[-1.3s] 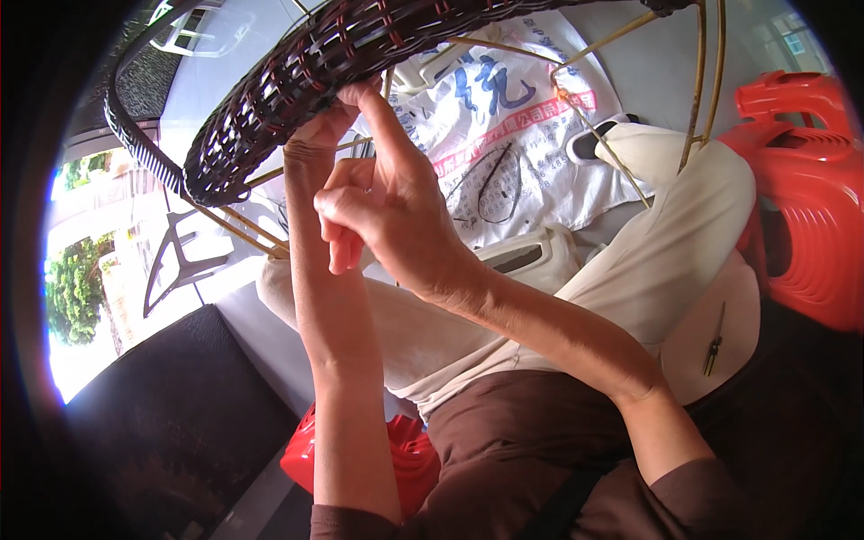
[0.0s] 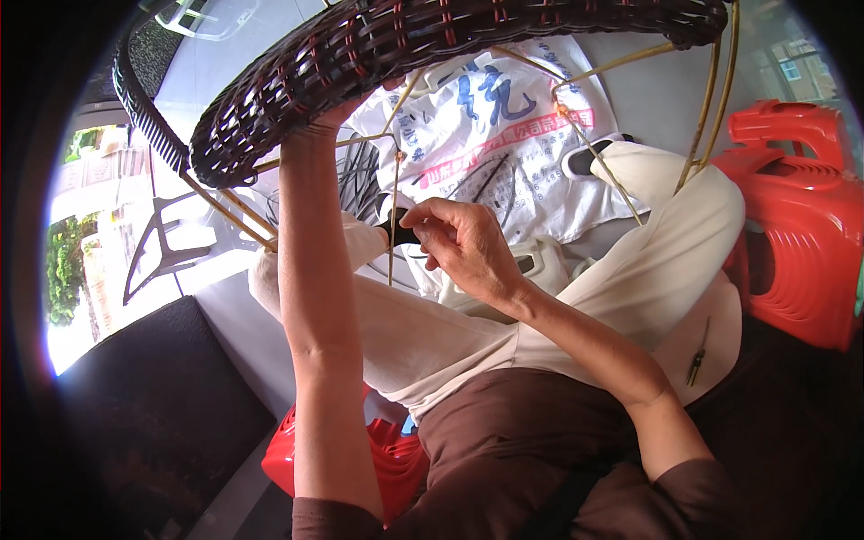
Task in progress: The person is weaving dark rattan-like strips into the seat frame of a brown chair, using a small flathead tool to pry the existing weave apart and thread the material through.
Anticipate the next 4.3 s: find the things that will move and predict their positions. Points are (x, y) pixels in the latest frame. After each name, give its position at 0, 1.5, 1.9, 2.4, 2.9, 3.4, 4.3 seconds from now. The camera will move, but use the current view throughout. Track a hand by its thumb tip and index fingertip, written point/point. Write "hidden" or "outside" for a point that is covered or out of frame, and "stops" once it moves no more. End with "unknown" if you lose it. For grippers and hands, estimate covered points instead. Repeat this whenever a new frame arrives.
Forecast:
brown woven rattan chair: (432, 20) (431, 25) (429, 20) (433, 21) (429, 9) (427, 6) (412, 37)
dark rattan strip: (400, 216) (439, 211) (439, 212) (420, 85) (399, 74) (416, 93) (399, 83)
left hand: (311, 58)/(357, 30) (329, 58)/(370, 31) (325, 63)/(368, 28) (300, 65)/(358, 28) (303, 64)/(352, 34) (341, 59)/(384, 38) (385, 87)/(391, 89)
right hand: (415, 227)/(406, 225) (450, 219)/(441, 221) (454, 219)/(445, 221) (436, 113)/(428, 88) (399, 89)/(403, 72) (423, 111)/(425, 102) outside

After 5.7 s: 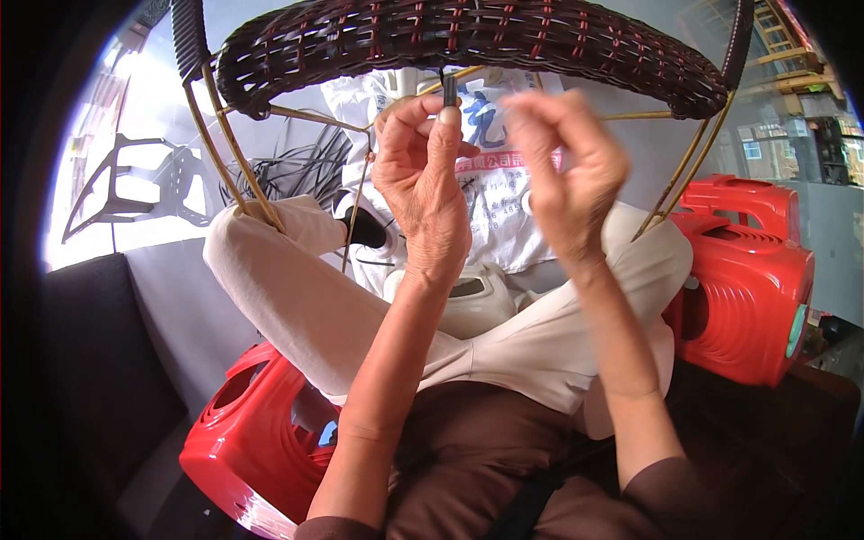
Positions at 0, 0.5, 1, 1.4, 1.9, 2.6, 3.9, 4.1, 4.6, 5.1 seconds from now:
dark rattan strip: (448, 89) (453, 77) (454, 74) (462, 73) (463, 76) (464, 72) (469, 74) (468, 73) (468, 71) (478, 65)
left hand: (444, 108)/(439, 98) (445, 104)/(441, 88) (384, 87)/(383, 69) (393, 55)/(408, 40) (397, 54)/(421, 43) (397, 54)/(422, 43) (398, 56)/(420, 50) (402, 53)/(423, 49) (425, 46)/(444, 41) (435, 45)/(455, 37)
right hand: (518, 104)/(510, 89) (466, 106)/(443, 87) (463, 95)/(457, 88) (472, 93)/(466, 86) (473, 93)/(467, 89) (472, 89)/(466, 85) (472, 89)/(468, 84) (473, 90)/(467, 86) (476, 82)/(468, 78) (483, 78)/(483, 77)

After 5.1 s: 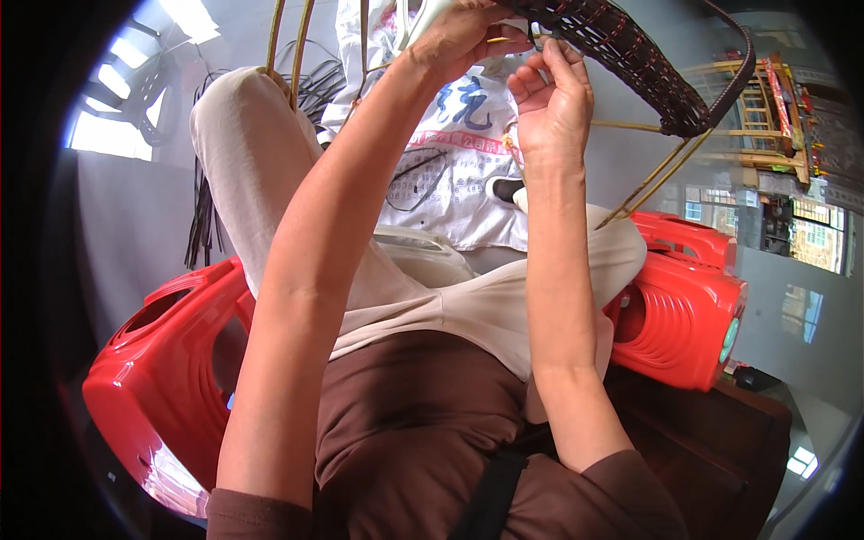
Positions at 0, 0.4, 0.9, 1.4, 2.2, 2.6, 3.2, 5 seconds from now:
brown woven rattan chair: (574, 16) (574, 16) (574, 16) (574, 16) (574, 16) (574, 16) outside outside
dark rattan strip: (537, 36) (534, 38) (531, 38) (526, 34) (519, 27) (520, 27) hidden hidden
left hand: (502, 10)/(520, 12) (514, 6)/(527, 14) (504, 7)/(521, 17) (501, 7)/(518, 20) (488, 6)/(506, 12) outside outside (453, 3)/(481, 6)
right hand: (550, 43)/(549, 43) (545, 44)/(544, 46) (542, 45)/(536, 48) (531, 43)/(522, 47) (533, 20)/(528, 29) (532, 19)/(527, 34) (649, 31)/(653, 28) (613, 9)/(605, 37)

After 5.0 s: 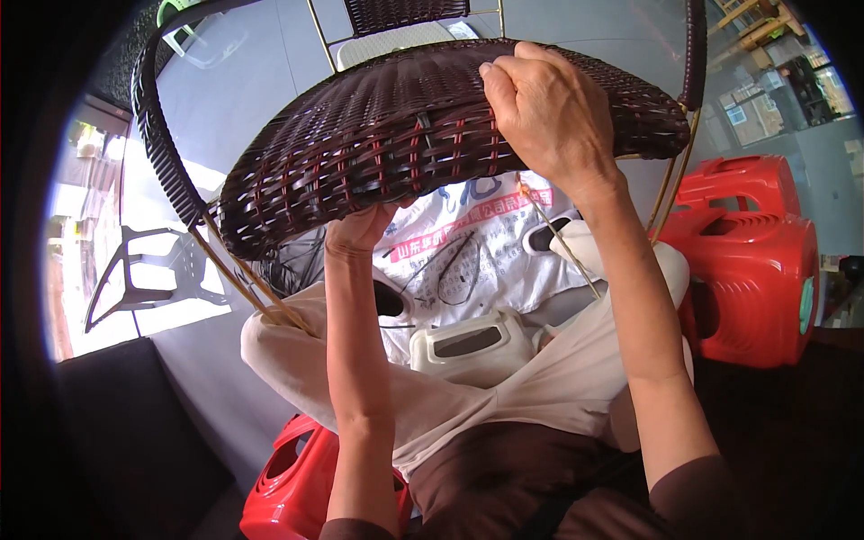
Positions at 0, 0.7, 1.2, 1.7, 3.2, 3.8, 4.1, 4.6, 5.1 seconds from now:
brown woven rattan chair: (439, 94) (462, 72) (442, 76) (438, 86) (415, 92) (398, 104) (405, 113) (424, 120) (429, 120)
left hand: (356, 174)/(384, 147) (332, 190)/(344, 161) (378, 193)/(381, 183) (415, 194)/(413, 208) (431, 191)/(437, 194) (403, 173)/(415, 176) (377, 164)/(384, 159) (375, 166)/(380, 157) (370, 182)/(367, 162)
right hand: (488, 70)/(509, 102) (435, 95)/(459, 112) (778, 236)/(787, 224) (799, 291)/(796, 302) (530, 179)/(467, 102) (514, 140)/(459, 82) (515, 135)/(457, 81) (499, 145)/(449, 74) (507, 139)/(451, 77)

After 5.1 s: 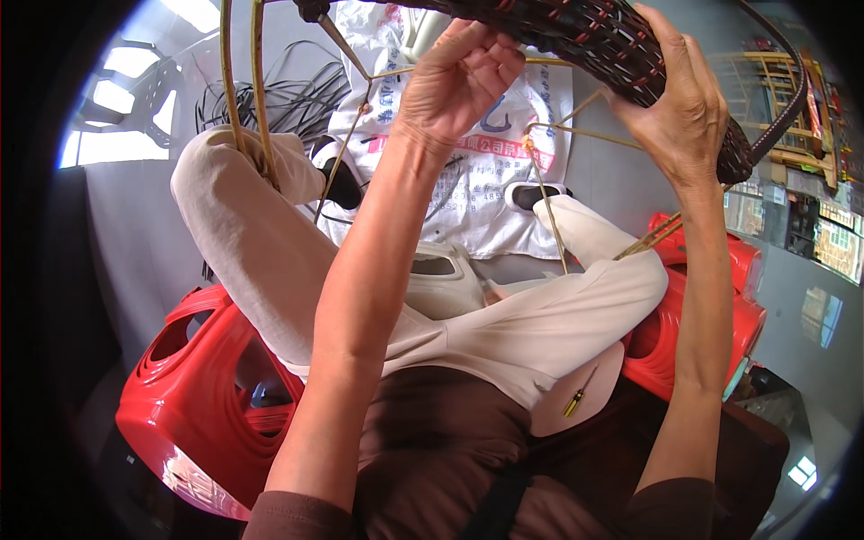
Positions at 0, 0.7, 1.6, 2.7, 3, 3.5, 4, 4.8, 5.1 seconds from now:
brown woven rattan chair: (553, 19) (543, 8) outside outside outside outside stops
left hand: (460, 30)/(472, 10) (450, 36)/(482, 8) (487, 54)/(505, 15) (406, 48)/(457, 19) (405, 36)/(454, 8) (422, 54)/(436, 4) (436, 32)/outside (442, 34)/outside (438, 41)/outside
right hand: (625, 79)/(642, 3) (620, 79)/(632, 2) (614, 93)/(636, 19) (609, 98)/(621, 25) (625, 89)/(628, 18) (603, 90)/(620, 18) stops

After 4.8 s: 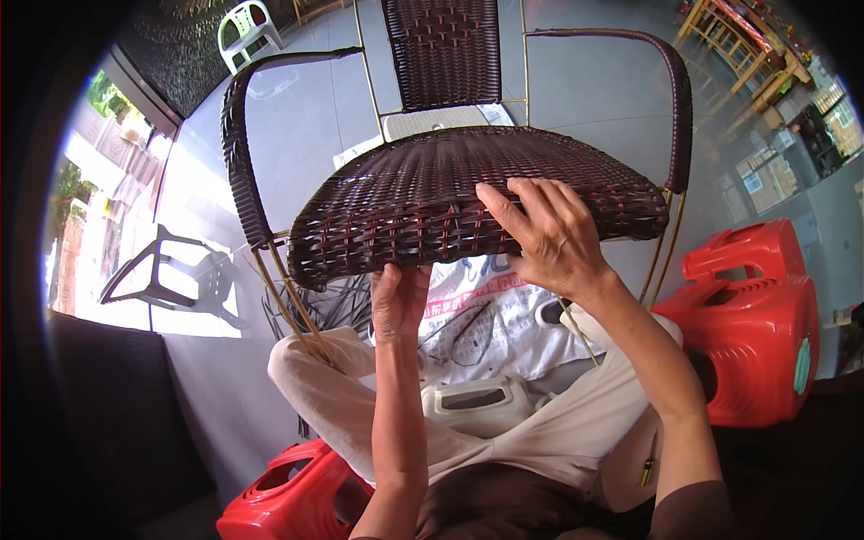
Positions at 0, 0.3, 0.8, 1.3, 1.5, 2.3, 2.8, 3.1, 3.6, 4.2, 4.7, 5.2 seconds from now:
brown woven rattan chair: (466, 170) (464, 170) (461, 169) (460, 169) (461, 170) (466, 176) (466, 172) (475, 170) (475, 176) (476, 191) (466, 174) (462, 183)
left hand: (390, 267)/(387, 225) (391, 270)/(381, 228) (393, 272)/(386, 228) (394, 271)/(391, 233) (396, 271)/(390, 233) (356, 287)/(390, 219) (396, 305)/(400, 295) (208, 227)/(215, 215) (247, 133)/(234, 168) (225, 159)/(217, 199) (211, 101)/(213, 129) (189, 176)/(190, 199)
right hand: (512, 236)/(486, 187) (513, 236)/(484, 188) (529, 228)/(485, 187) (524, 234)/(486, 187) unknown

